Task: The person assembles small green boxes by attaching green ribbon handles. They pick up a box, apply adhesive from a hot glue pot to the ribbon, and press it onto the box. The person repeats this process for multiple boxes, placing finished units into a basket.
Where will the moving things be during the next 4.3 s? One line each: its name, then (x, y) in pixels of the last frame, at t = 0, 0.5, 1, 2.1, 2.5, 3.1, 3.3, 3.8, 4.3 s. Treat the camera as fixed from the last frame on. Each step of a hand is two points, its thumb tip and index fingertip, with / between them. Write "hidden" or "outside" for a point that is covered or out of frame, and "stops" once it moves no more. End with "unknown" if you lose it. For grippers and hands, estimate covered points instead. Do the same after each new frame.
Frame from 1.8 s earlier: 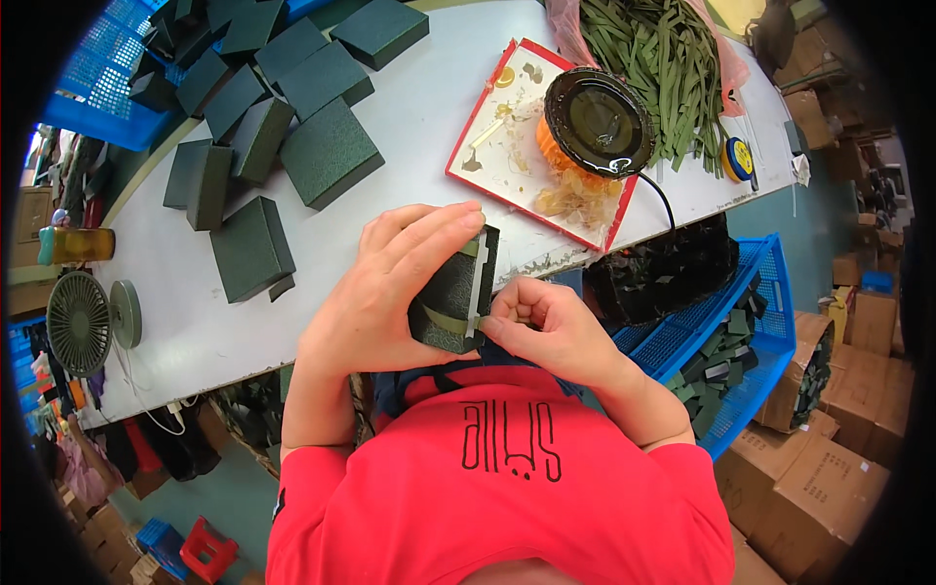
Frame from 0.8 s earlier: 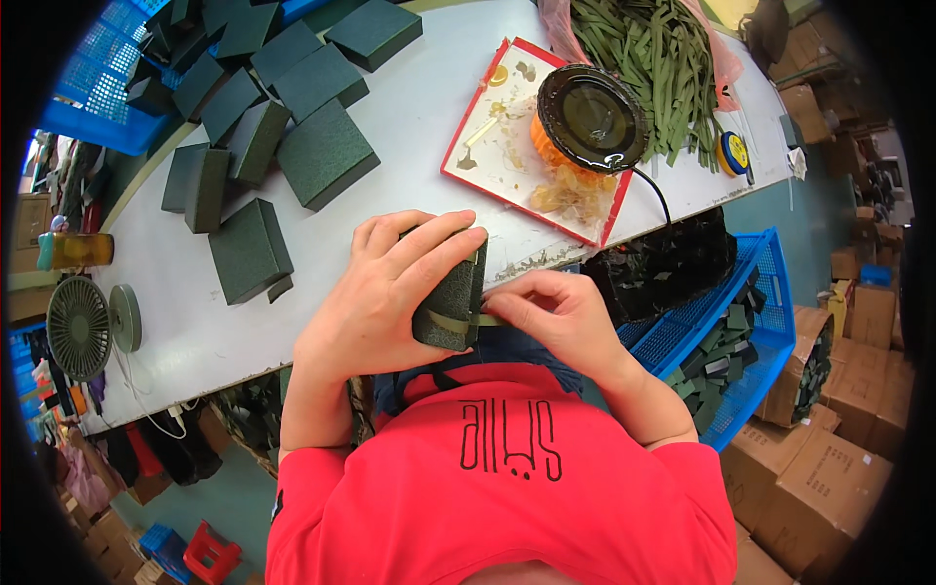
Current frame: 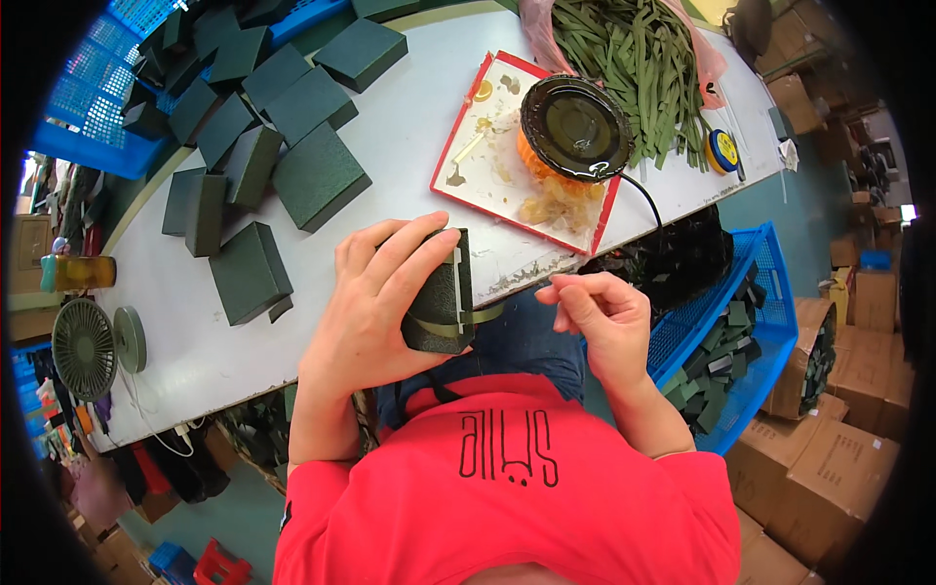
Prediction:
dark green box: (439, 295) (520, 301) (493, 318) (466, 303) (470, 299) (468, 297) (468, 296) (469, 320) (468, 326)
green ribbon strip: (487, 313) (481, 313) (536, 323) (560, 280) (551, 263) (553, 268) (564, 261) (520, 349) (532, 362)
left hand: (453, 339)/(453, 236) (458, 338)/(448, 218) (484, 355)/(506, 260) (457, 350)/(464, 252) (464, 346)/(468, 247) (461, 346)/(468, 250) (461, 345)/(467, 248) (479, 361)/(487, 250) (476, 363)/(494, 260)
right hand: (566, 289)/(555, 284) (498, 343)/(497, 368) (551, 315)/(523, 295) (653, 210)/(643, 198) (627, 191)/(616, 195) (613, 184)/(612, 197) (617, 188)/(618, 201) (516, 288)/(519, 293) (501, 292)/(509, 301)

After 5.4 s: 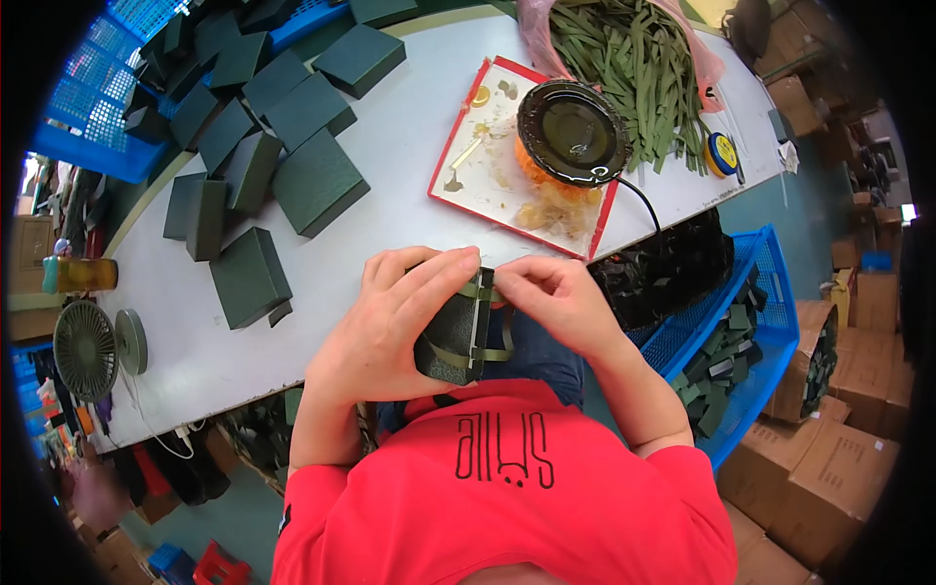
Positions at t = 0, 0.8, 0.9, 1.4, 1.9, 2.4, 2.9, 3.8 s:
dark green box: (453, 331) (287, 310) (196, 323) (185, 376) (196, 375) stops
green ribbon strip: (506, 338) (377, 275) (250, 239) (171, 295) (251, 356) stops
green ribbon strip: hidden hidden hidden (669, 144) (698, 172) (705, 229) (668, 239) (732, 70)
small dark green scrap: (279, 313) (279, 313) (279, 313) (279, 313) (279, 313) (327, 319) (388, 345) hidden
left hand: (464, 372)/(476, 262) (327, 341)/(255, 264) (234, 326)/(168, 293) (211, 312)/(159, 311) (257, 292)/(197, 273) (340, 362)/(307, 322) (196, 333)/(169, 316) (287, 308)/(233, 246)
right hand: (499, 280)/(488, 286) (668, 154)/(664, 159) (663, 143)/(663, 154) (661, 142)/(662, 153) (731, 180)/(728, 192) (774, 237)/(765, 210) (719, 207)/(725, 187) (727, 67)/(724, 60)

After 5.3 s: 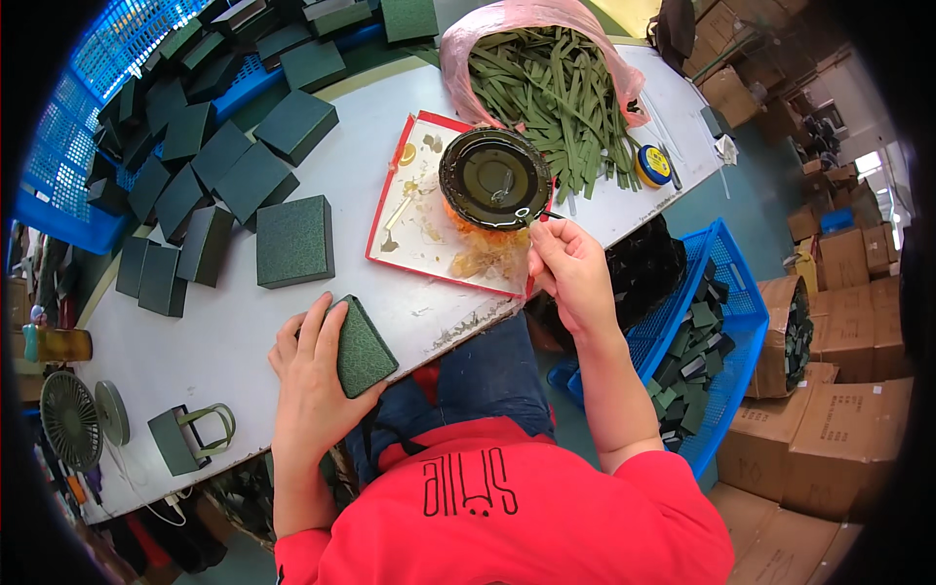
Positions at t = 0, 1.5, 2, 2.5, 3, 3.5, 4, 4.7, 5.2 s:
dark green box: (360, 348) (387, 376) (387, 367) (391, 362) (348, 357) (381, 356) (389, 358) (391, 381) (390, 389)
green ribbon strip: (532, 263) (436, 397) (435, 390) (470, 359) (464, 333) (479, 319) (482, 319) (462, 400) (480, 414)
left hand: (371, 387)/(340, 308) (404, 410)/(393, 310) (398, 401)/(392, 310) (403, 398)/(384, 300) (363, 400)/(322, 306) (389, 395)/(367, 305) (396, 397)/(377, 307) (404, 422)/(395, 321) (403, 427)/(396, 326)
right hand: (535, 224)/(529, 233) (435, 399)/(456, 402) (437, 381)/(442, 380) (480, 349)/(453, 346) (562, 279)/(537, 265) (544, 237)/(533, 246) (533, 222)/(535, 238) (453, 341)/(460, 346) (438, 355)/(454, 364)

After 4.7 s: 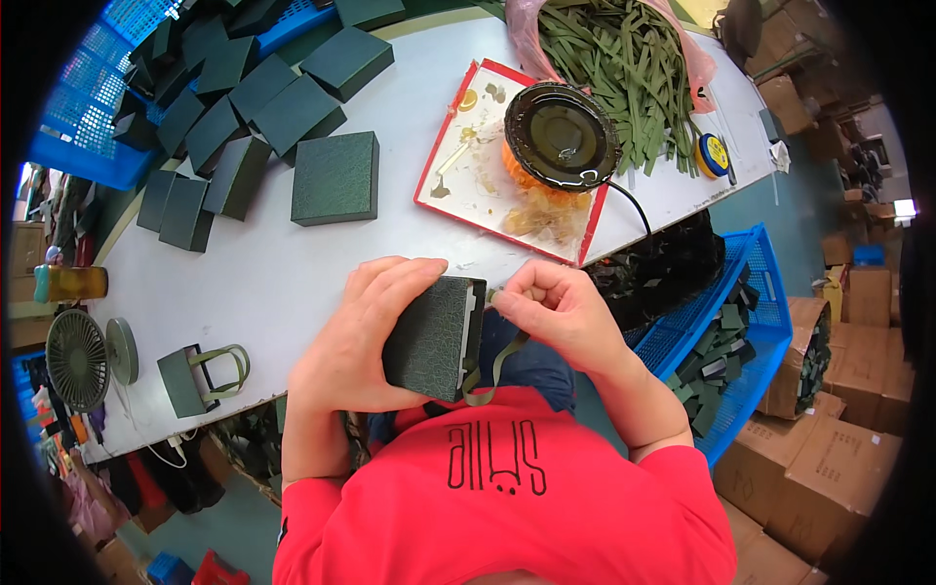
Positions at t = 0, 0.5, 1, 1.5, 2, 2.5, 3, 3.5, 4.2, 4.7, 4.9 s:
dark green box: (434, 336) (434, 345) (436, 341) (415, 321) (341, 295) (308, 278) (356, 286) (384, 321) (511, 402) (485, 377) (408, 309)
green ribbon strip: (500, 366) (516, 382) (512, 372) (517, 325) (357, 227) (267, 238) (362, 290) (380, 317) (513, 324) (495, 375) (413, 308)
green ribbon strip: hidden hidden hidden hidden hidden (684, 133) (645, 81) (655, 96) (575, 324) (565, 302) (590, 244)
left hand: (433, 382)/(442, 271) (432, 387)/(443, 277) (427, 377)/(448, 280) (413, 363)/(418, 269) (308, 291)/(296, 257) (268, 292)/(257, 312) (365, 336)/(362, 256) (402, 377)/(382, 266) (482, 476)/(559, 341) (484, 437)/(514, 320) (413, 359)/(412, 257)
right hand: (501, 301)/(506, 307) (481, 314)/(495, 326) (483, 301)/(490, 321) (521, 275)/(508, 277) (647, 163)/(648, 163) (681, 153)/(672, 172) (644, 74)/(649, 64) (662, 109)/(661, 106) (585, 303)/(559, 296) (571, 275)/(555, 277) (600, 226)/(583, 235)

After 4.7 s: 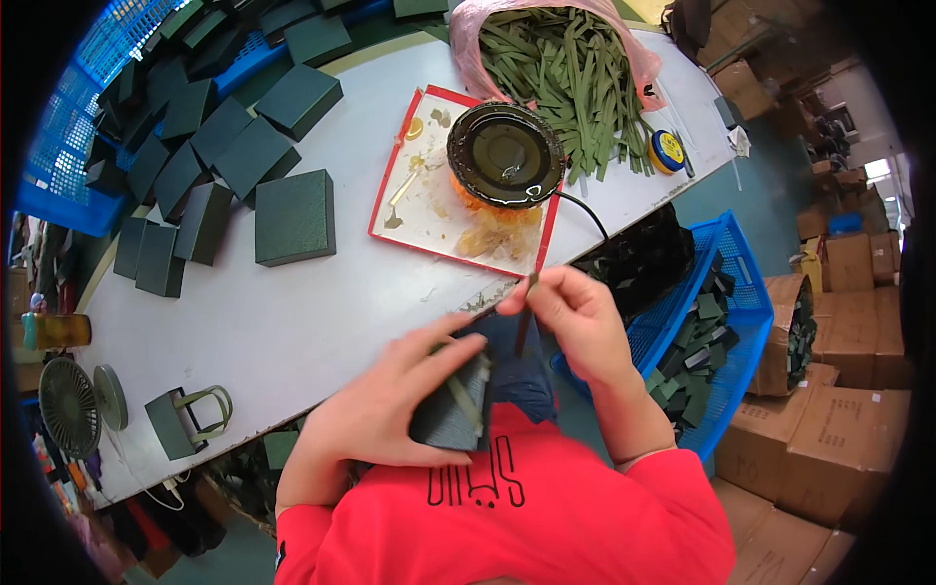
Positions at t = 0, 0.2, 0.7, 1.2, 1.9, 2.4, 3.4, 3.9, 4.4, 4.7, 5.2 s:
dark green box: (452, 398) (373, 338) (357, 333) (360, 333) (388, 352) (395, 358) (381, 335) (400, 351) (368, 332) (368, 327) (373, 325)
green ribbon strip: (462, 395) (378, 337) (366, 329) (364, 329) (386, 345) (401, 350) (377, 334) (403, 351) (363, 331) (361, 329) (353, 322)
green ribbon strip: (524, 317) (545, 257) (541, 232) (543, 257) (428, 375) (443, 378) (433, 351) (449, 360) (435, 342) (431, 339) (482, 315)
left hand: (459, 455)/(474, 340) (384, 386)/(371, 288) (369, 382)/(357, 291) (372, 378)/(351, 285) (405, 398)/(393, 293) (408, 392)/(407, 305) (402, 376)/(376, 283) (407, 384)/(411, 306) (391, 374)/(364, 282) (394, 365)/(359, 276) (408, 374)/(339, 279)
right hand: (527, 290)/(512, 294) (553, 238)/(537, 249) (544, 204)/(536, 222) (552, 221)/(544, 238) (431, 375)/(450, 386) (430, 378)/(455, 391) (475, 341)/(474, 328) (430, 372)/(456, 371) (459, 320)/(454, 286) (449, 394)/(454, 397) (557, 279)/(526, 261)

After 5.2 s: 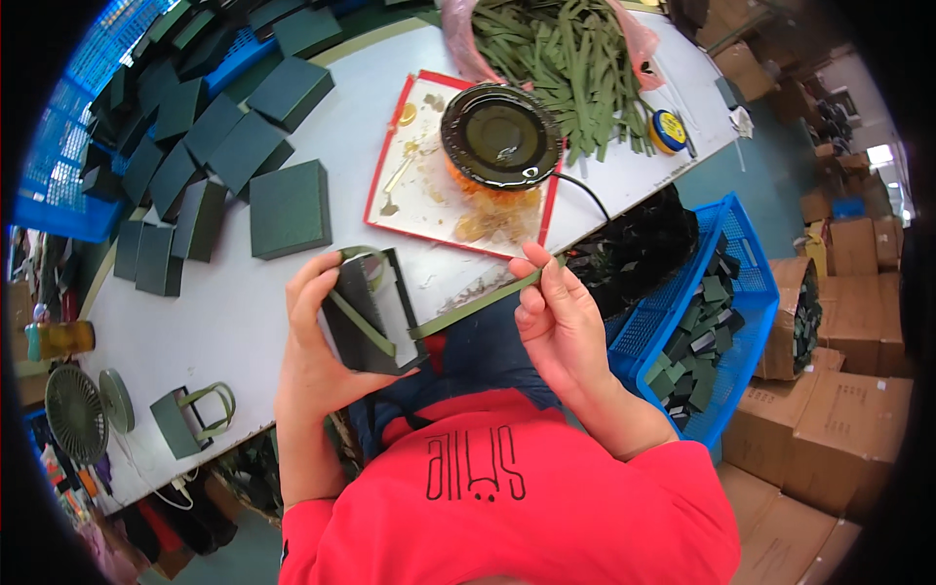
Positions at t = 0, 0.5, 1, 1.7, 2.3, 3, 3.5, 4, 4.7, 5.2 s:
dark green box: (371, 314) (361, 316) (368, 316) (368, 318) (382, 343) (396, 344) (372, 336) (382, 349) (375, 342) (388, 352)
green ribbon strip: (351, 313) (350, 317) (357, 316) (357, 320) (382, 332) (399, 337) (370, 326) (382, 340) (375, 334) (393, 349)
green ribbon strip: (483, 301) (489, 289) (471, 270) (464, 274) (440, 365) (455, 353) (463, 325) (447, 371) (464, 333) (459, 358)
left hand: (409, 364)/(335, 270) (394, 364)/(329, 296) (400, 368)/(340, 297) (401, 370)/(342, 299) (405, 394)/(367, 308) (409, 386)/(385, 310) (400, 388)/(357, 302) (402, 402)/(368, 312) (399, 395)/(362, 310) (401, 398)/(381, 321)
right hand: (558, 263)/(526, 245) (603, 222)/(584, 220) (545, 194)/(538, 206) (542, 190)/(542, 210) (439, 305)/(445, 313) (438, 308)/(451, 317) (473, 281)/(466, 263) (435, 351)/(422, 312) (485, 257)/(483, 267) (431, 321)/(426, 312)

